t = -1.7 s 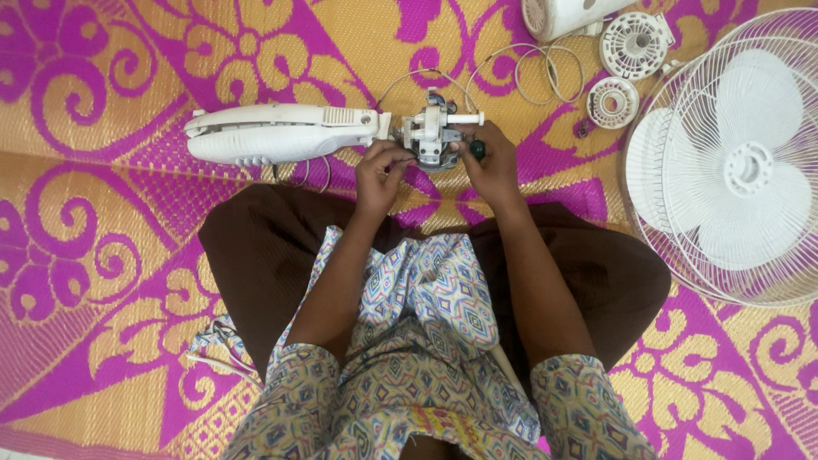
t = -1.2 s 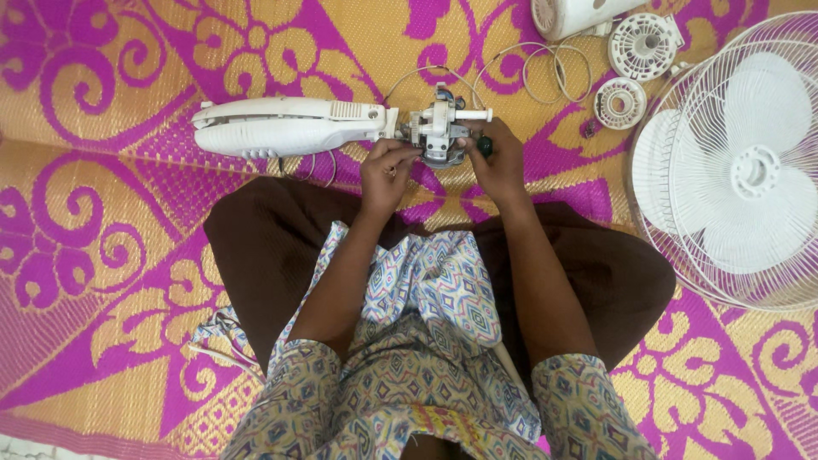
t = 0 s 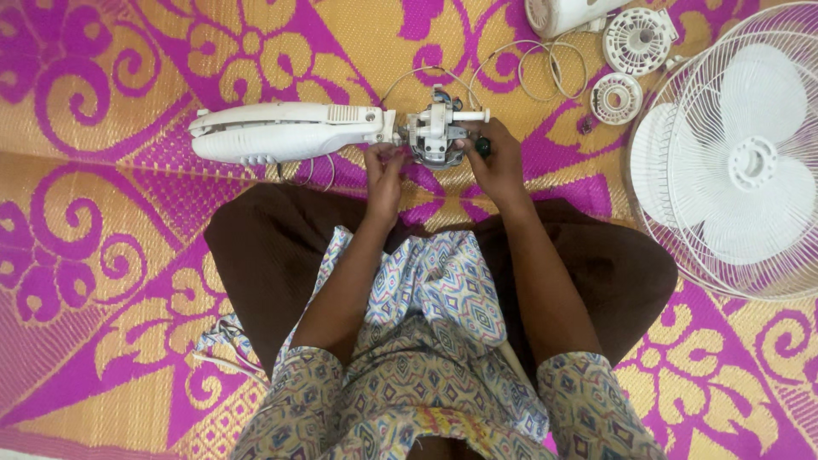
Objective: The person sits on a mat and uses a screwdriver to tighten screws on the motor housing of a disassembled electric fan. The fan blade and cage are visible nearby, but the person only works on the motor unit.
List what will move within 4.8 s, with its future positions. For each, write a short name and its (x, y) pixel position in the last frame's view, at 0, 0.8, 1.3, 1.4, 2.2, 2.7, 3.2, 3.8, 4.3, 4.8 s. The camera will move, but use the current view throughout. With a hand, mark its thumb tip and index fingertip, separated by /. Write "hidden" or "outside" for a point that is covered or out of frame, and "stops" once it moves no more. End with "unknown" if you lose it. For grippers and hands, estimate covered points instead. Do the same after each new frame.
green-handled screwdriver: (482, 147) (485, 162) (482, 189) (473, 185) (460, 149) (447, 152) (433, 158) (420, 130) (428, 135) (414, 144)
left hand: (398, 155)/(391, 150) (418, 158)/(421, 154) stops
right hand: (459, 142)/(462, 127) (468, 154)/(474, 137) (494, 159)/(489, 170) (487, 159)/(484, 171) (449, 120)/(448, 143) (426, 125)/(434, 145) (406, 134)/(418, 155) (414, 122)/(412, 119) (418, 144)/(417, 104) (402, 148)/(417, 113)

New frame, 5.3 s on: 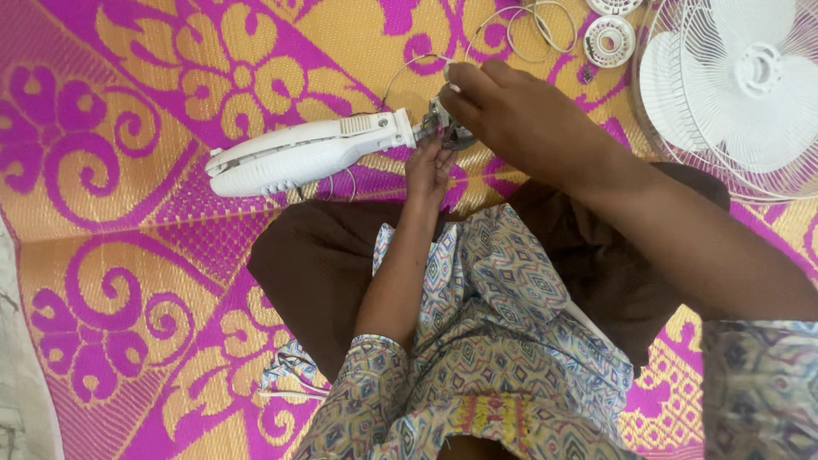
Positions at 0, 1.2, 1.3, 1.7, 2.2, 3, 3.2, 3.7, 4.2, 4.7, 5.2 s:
right hand: (473, 118)/(447, 89) (459, 115)/(470, 112) (458, 111)/(462, 100) (456, 118)/(446, 100) (454, 116)/(466, 109) (450, 132)/(462, 105) (425, 127)/(459, 109) (461, 121)/(434, 97) (424, 132)/(461, 114) (463, 129)/(437, 103) (430, 110)/(462, 110)

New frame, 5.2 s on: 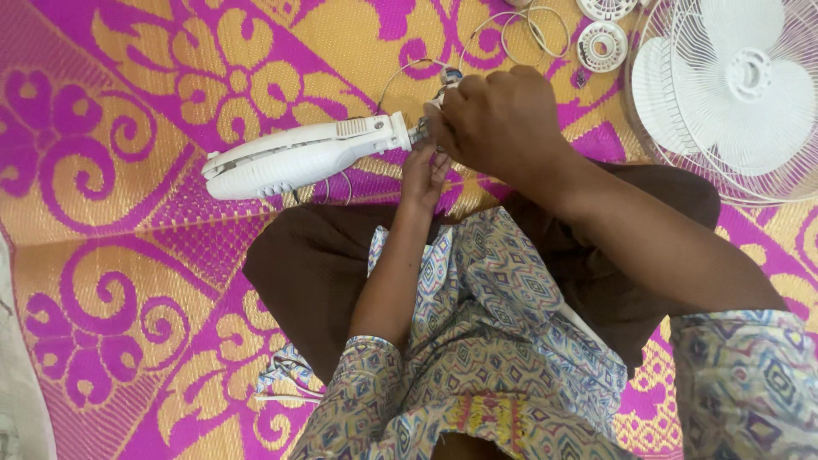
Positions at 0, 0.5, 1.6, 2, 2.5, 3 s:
green-handled screwdriver: (448, 125) (451, 122) (468, 105) (460, 113) (466, 102) (462, 112)
right hand: (428, 111)/(460, 111) (471, 122)/(438, 100) (465, 120)/(457, 92) (436, 113)/(472, 107) (446, 113)/(444, 82) (446, 123)/(467, 104)

